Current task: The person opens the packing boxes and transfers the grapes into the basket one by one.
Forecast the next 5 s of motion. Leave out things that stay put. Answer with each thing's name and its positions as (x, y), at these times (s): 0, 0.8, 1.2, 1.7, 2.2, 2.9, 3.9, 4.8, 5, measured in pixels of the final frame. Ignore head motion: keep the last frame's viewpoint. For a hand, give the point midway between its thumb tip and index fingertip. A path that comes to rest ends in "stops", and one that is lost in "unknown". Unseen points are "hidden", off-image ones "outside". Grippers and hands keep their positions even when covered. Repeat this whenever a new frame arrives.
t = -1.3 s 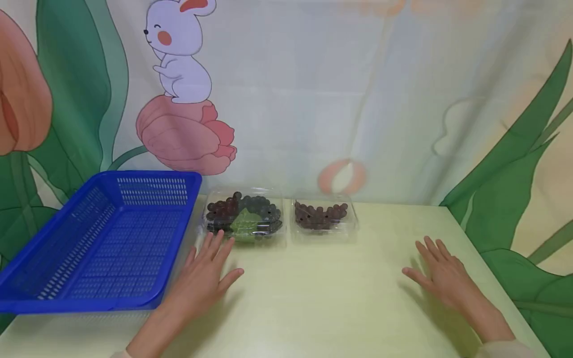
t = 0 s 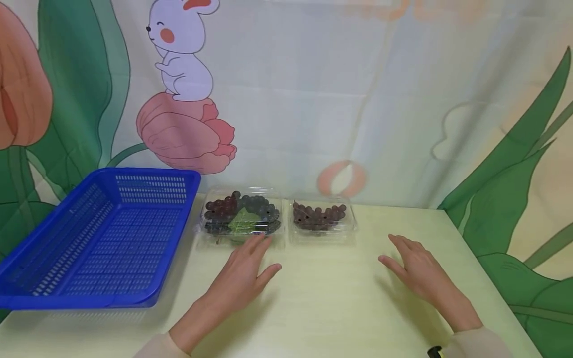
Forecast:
small clear clamshell box of red grapes: (321, 218) (321, 218) (321, 218) (321, 218) (321, 218) (321, 218) (326, 223) (327, 238) (327, 240)
left hand: (272, 242) (285, 232) (291, 233) (293, 231) (290, 227) (288, 224) (293, 231) (293, 244) (293, 246)
right hand: (368, 238) (356, 230) (352, 227) (348, 226) (344, 224) (343, 222) (345, 231) (348, 246) (348, 248)

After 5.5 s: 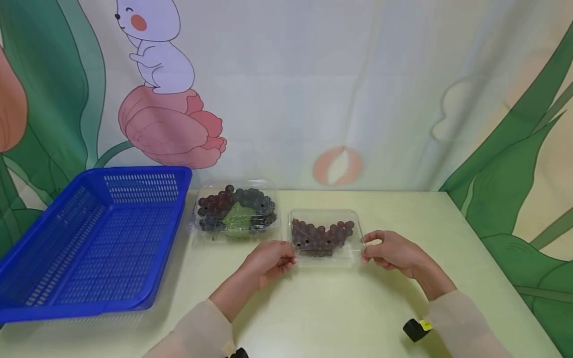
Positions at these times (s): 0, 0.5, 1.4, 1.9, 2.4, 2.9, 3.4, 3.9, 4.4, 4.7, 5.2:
small clear clamshell box of red grapes: (324, 237) (324, 243) (323, 253) (321, 260) (319, 265) (318, 270) stops
left hand: (289, 244) (289, 250) (284, 260) (281, 267) (279, 272) (277, 277) stops
right hand: (346, 241) (347, 246) (347, 257) (347, 263) (346, 268) (345, 274) (346, 276) (346, 275) (346, 273) (349, 268) (333, 265)

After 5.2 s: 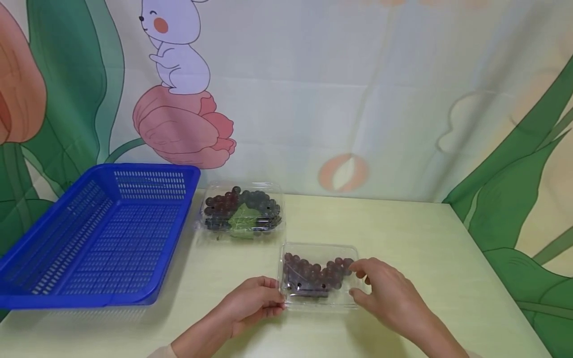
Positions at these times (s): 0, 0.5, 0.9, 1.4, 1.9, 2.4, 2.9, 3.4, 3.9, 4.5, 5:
right hand: (337, 271) (313, 268) (292, 270) (284, 273) (276, 278) (277, 283) (273, 284) (273, 285) (281, 282) stops

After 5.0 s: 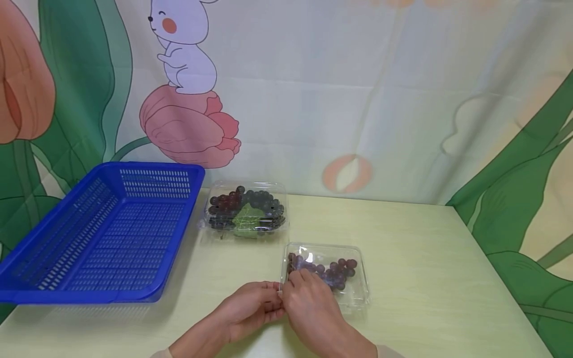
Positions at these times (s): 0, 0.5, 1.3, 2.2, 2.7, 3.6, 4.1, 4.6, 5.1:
right hand: (286, 281) (285, 279) (284, 277) (286, 275) (285, 277) (288, 271) (303, 272) (308, 272) (313, 270)

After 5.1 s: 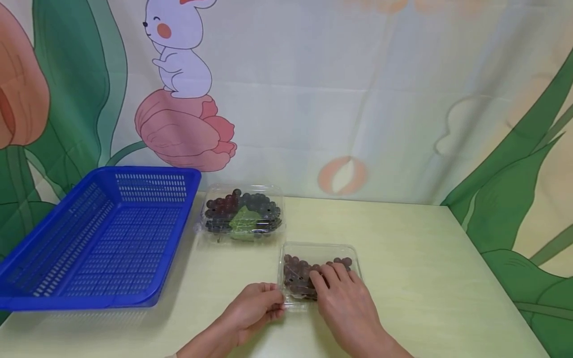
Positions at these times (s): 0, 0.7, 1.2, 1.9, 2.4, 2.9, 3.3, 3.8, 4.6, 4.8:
right hand: (310, 271) (325, 274) (328, 277) (333, 276) (336, 283) (338, 285) (339, 285) (340, 285) (343, 279) (344, 279)

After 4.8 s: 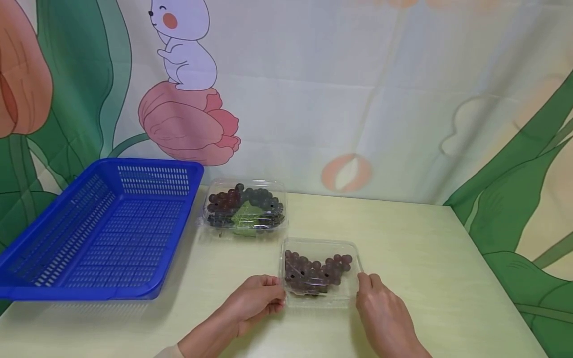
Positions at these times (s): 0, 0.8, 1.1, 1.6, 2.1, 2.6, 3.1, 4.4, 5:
right hand: (347, 277) (350, 279) (353, 279) (355, 276) (354, 264) (355, 257) (356, 248) (356, 228) (356, 220)

